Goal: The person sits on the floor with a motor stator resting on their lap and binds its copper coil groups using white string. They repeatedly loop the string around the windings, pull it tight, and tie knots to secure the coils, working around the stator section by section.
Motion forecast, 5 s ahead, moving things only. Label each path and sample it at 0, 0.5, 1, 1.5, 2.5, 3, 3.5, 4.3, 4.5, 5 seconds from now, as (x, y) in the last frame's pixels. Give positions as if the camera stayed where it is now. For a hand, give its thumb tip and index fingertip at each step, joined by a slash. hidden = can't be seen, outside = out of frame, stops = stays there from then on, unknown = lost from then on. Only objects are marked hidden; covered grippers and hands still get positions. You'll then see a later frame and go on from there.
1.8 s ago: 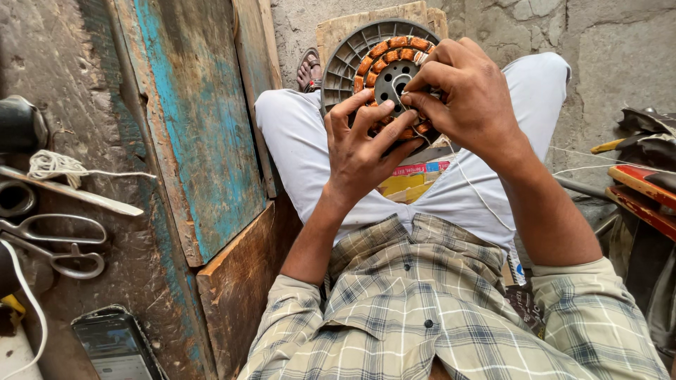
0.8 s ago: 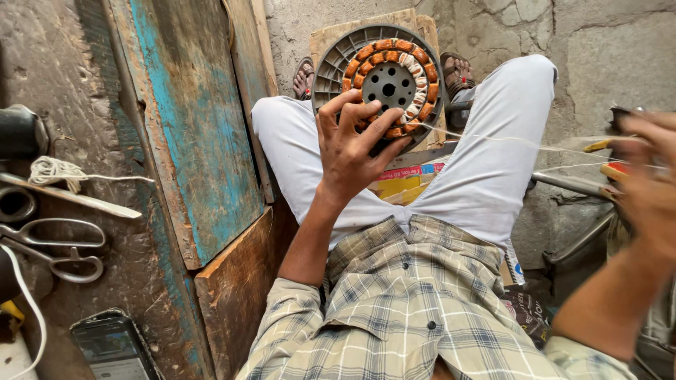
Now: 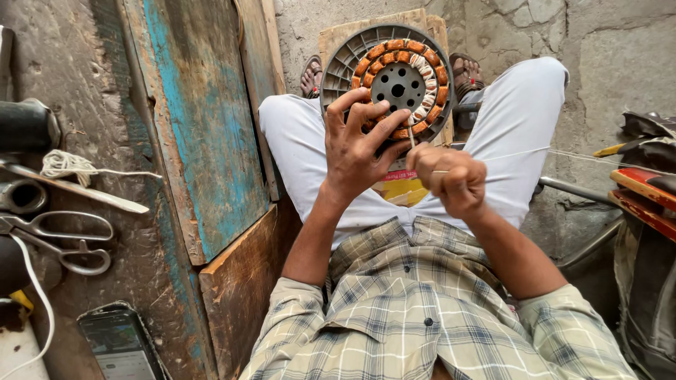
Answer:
white binding string: (465, 165) (466, 165) (464, 160) (463, 164) (494, 140) (501, 185) (507, 141) (468, 171) (450, 173) (459, 168)
left hand: (409, 144)/(404, 115) (406, 145)/(403, 116) (409, 144)/(402, 117) (412, 146)/(400, 119) (411, 141)/(397, 114) (468, 231)/(469, 193) (441, 192)/(436, 155) (447, 211)/(436, 169) (433, 195)/(439, 196) (430, 202)/(421, 160)
right hand: (460, 173)/(439, 192) (458, 173)/(440, 196) (463, 168)/(442, 193) (452, 175)/(438, 201) (502, 184)/(498, 174) (479, 226)/(484, 176) (592, 195)/(592, 151) (469, 202)/(465, 168) (484, 199)/(465, 171) (495, 186)/(473, 165)

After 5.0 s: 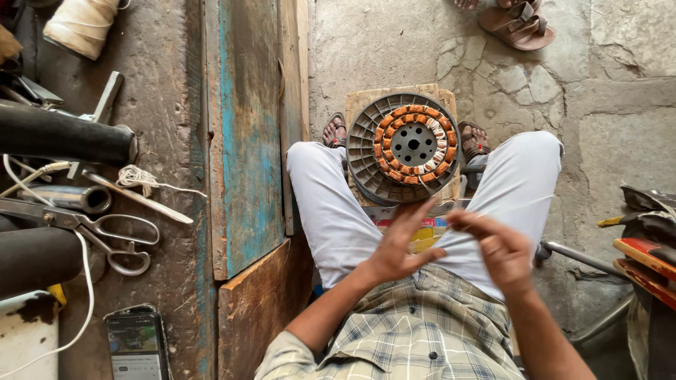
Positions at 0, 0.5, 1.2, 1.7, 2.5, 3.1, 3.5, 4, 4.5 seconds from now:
white binding string: (465, 220) (498, 207) (505, 208) (453, 222) (439, 221) (425, 199) (422, 182) (423, 180) (428, 185)
left hand: (436, 249)/(429, 208) (403, 223)/(411, 220) (418, 226)/(425, 234) (449, 254)/(454, 227) (438, 246)/(431, 218) (407, 215)/(409, 205) (422, 192)/(419, 179) (407, 176)/(404, 173) (408, 174)/(402, 170)
right hand: (499, 239)/(478, 218) (663, 197)/(647, 184) (640, 195)/(620, 189) (454, 244)/(435, 224) (469, 234)/(453, 217) (450, 200)/(447, 177) (430, 184)/(431, 173) (423, 176)/(428, 163) (439, 152)/(442, 147)

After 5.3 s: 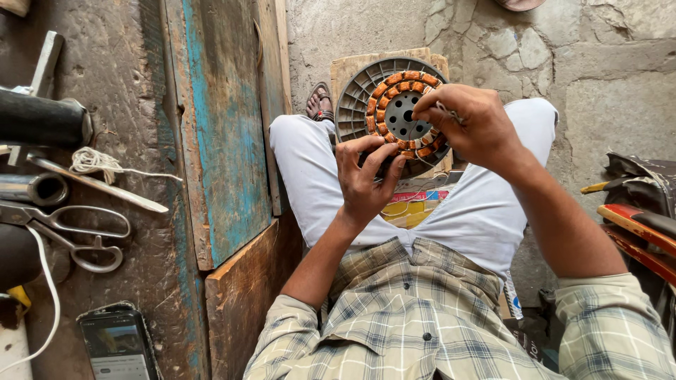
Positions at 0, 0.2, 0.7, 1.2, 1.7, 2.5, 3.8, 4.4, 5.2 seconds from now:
white binding string: (438, 110) (426, 161) (445, 107) (435, 98) (426, 99) (434, 96) (425, 176) (425, 195) (450, 200)
left hand: (403, 156)/(393, 145) (404, 156)/(394, 144) (405, 155)/(395, 145) (403, 155)/(394, 145) (404, 155)/(393, 145) (405, 156)/(395, 144) (431, 217)/(423, 212) (443, 256)/(447, 247) (436, 130)/(427, 121)
right hand: (421, 115)/(419, 106) (419, 119)/(414, 113) (427, 113)/(430, 103) (424, 103)/(420, 96) (412, 106)/(408, 97) (416, 110)/(417, 97) (431, 190)/(420, 161) (462, 196)/(476, 171) (467, 240)/(465, 231)

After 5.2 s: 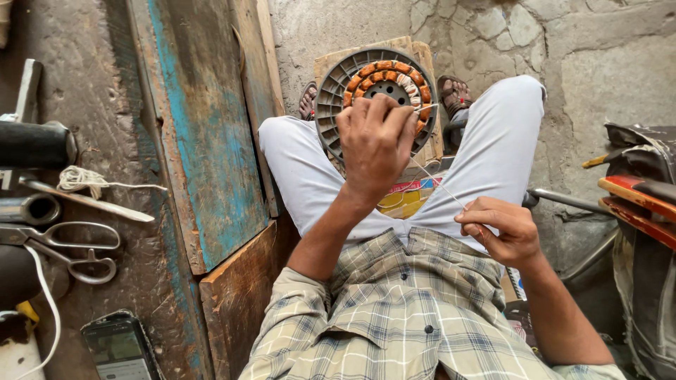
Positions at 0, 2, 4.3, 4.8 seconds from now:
white binding string: (441, 187) (470, 137) (458, 139) (433, 157)
left hand: (420, 118)/(411, 110) (326, 137)/(334, 124) (302, 122)/(320, 122) (317, 136)/(337, 139)
right hand: (463, 225)/(460, 216) (542, 129)/(609, 81) unknown

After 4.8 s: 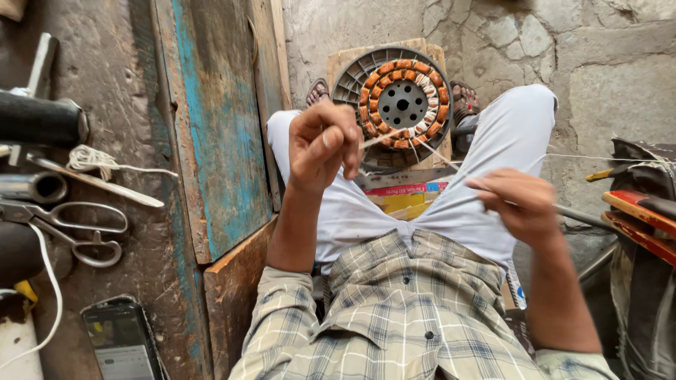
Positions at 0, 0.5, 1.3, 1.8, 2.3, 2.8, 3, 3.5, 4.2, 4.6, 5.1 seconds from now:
white binding string: (444, 159) (490, 149) (427, 138) (416, 116) (407, 93) (409, 88) (409, 119) (523, 247) (425, 184) (432, 173) (429, 175)
left hand: (331, 131)/(349, 135) (392, 125)/(406, 118) (405, 132)/(403, 107) (410, 160)/(400, 134) (413, 159)/(401, 132) (416, 157)/(405, 130) (416, 158)/(405, 131) (414, 154)/(403, 130) (412, 152)/(403, 127) (411, 155)/(405, 126) (411, 156)/(404, 132)
right hand: (476, 197)/(476, 181) (575, 170)/(618, 151) (416, 151)/(426, 148) (409, 133)/(421, 130) (406, 109)/(416, 104) (418, 104)/(429, 89) (445, 146)/(452, 124) (610, 161)/(632, 124) (432, 185)/(427, 202) (452, 176)/(433, 197) (449, 179)/(428, 199)

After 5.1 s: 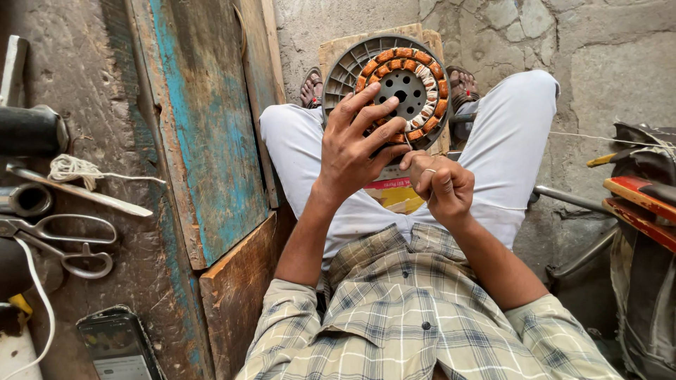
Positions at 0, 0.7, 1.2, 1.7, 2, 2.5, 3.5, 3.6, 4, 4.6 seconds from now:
white binding string: (428, 169) (419, 171) (431, 172) (406, 156) (424, 187) (501, 191) (476, 171) (469, 175) (502, 165) (432, 175)
left hand: (408, 149)/(401, 125) (406, 143)/(401, 118) (413, 155)/(400, 134) (404, 159)/(391, 127) (408, 172)/(414, 159) (452, 221)/(456, 196) (445, 221)/(439, 177) (444, 206)/(443, 189) (400, 200)/(391, 175) (420, 220)/(417, 211)
right hand: (448, 174)/(426, 193) (440, 175)/(420, 192) (452, 177)/(432, 199) (435, 188)/(418, 207) (430, 227)/(433, 217) (619, 179)/(614, 159) (477, 225)/(463, 187) (434, 233)/(435, 182) (607, 146)/(593, 128) (578, 140)/(566, 125)

